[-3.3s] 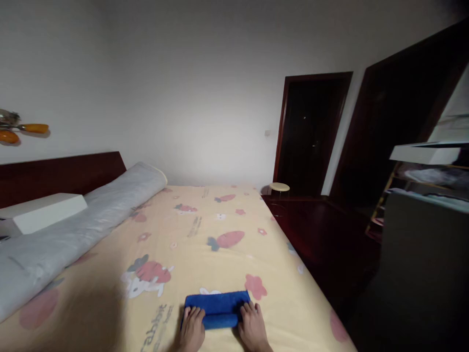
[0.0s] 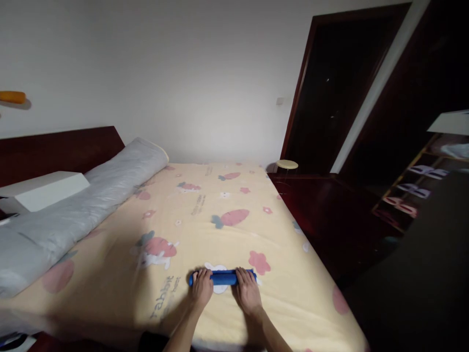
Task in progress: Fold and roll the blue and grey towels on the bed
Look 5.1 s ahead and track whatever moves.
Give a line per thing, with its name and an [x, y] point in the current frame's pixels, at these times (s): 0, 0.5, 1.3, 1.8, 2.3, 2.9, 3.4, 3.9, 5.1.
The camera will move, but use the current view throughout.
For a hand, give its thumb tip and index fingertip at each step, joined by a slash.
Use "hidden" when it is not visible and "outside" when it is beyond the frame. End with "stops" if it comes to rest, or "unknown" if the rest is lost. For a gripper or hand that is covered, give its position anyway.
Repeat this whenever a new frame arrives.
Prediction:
left hand: [207, 279]/[213, 275] [208, 272]/[211, 260] [211, 269]/[211, 258] [212, 268]/[212, 259] [215, 270]/[212, 258] [213, 273]/[215, 259] [221, 266]/[219, 253] [220, 267]/[218, 254] [197, 279]/[206, 266]
right hand: [237, 282]/[233, 271] [234, 274]/[234, 261] [224, 271]/[222, 256] [223, 282]/[221, 265] [236, 282]/[235, 264] [228, 277]/[226, 261] [223, 265]/[223, 254] [224, 267]/[224, 256] [255, 280]/[247, 264]

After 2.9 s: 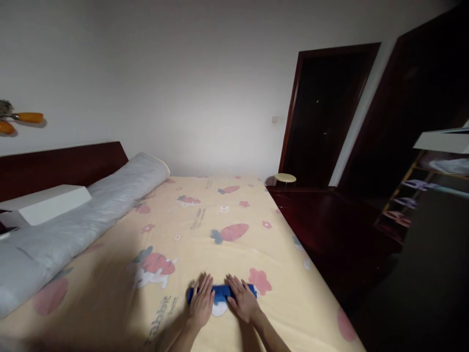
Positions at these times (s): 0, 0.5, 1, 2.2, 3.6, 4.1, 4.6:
medium-blue towel: [221, 292] [221, 297] [222, 296] [225, 292] [256, 297] [307, 295] [308, 252]
left hand: [212, 293]/[214, 278] [220, 286]/[218, 271] [219, 287]/[218, 272] [195, 301]/[205, 286] unknown
right hand: [227, 298]/[225, 280] [222, 285]/[223, 272] [223, 287]/[223, 275] [255, 302]/[247, 284] [275, 280]/[265, 266] [320, 270]/[309, 259] [327, 266]/[319, 254]

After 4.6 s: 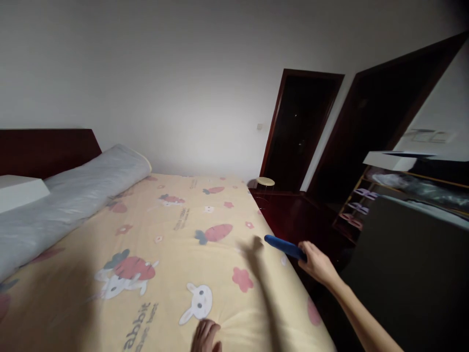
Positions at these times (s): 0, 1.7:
medium-blue towel: [288, 248] [282, 289]

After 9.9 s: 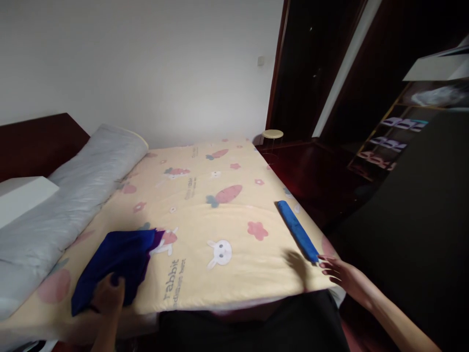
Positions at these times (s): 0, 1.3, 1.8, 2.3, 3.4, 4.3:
royal-blue towel: hidden [113, 268] [126, 256] [265, 256] [252, 263] [261, 269]
right hand: [327, 257]/[319, 256] [322, 260]/[312, 259] [317, 259]/[308, 258] [300, 278]/[288, 264] [295, 271]/[291, 272] [297, 260]/[285, 254]

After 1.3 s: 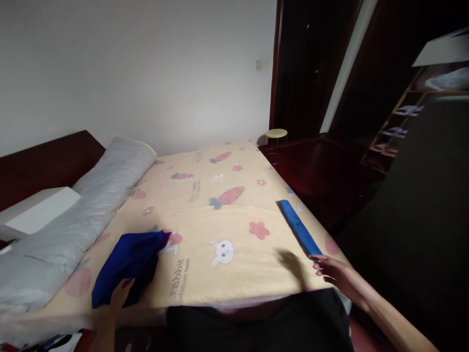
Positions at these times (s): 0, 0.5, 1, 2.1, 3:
royal-blue towel: [126, 266] [136, 254] [262, 253] [251, 261] [259, 266]
left hand: [133, 277]/[132, 282] [132, 226]/[134, 226] [298, 259]/[293, 268] [240, 277]/[236, 274] [277, 270]/[277, 258]
right hand: [319, 257]/[311, 257] [313, 256]/[306, 255] [294, 273]/[285, 261] [291, 268]/[288, 270] [292, 257]/[283, 252]

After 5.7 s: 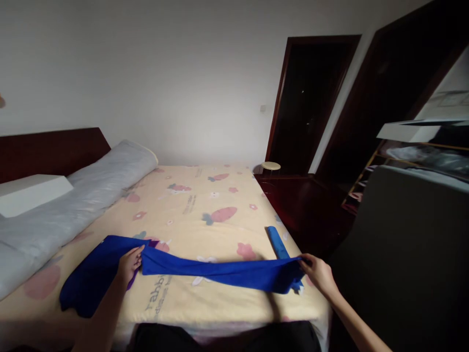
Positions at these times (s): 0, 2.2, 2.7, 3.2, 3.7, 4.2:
royal-blue towel: [224, 272] [213, 277] [215, 279] [213, 273] [211, 273] [215, 270]
right hand: [299, 260]/[296, 260] [287, 305]/[295, 307] [279, 284]/[281, 288] [262, 254]/[262, 246] [264, 252]/[263, 244] [227, 253]/[225, 242]

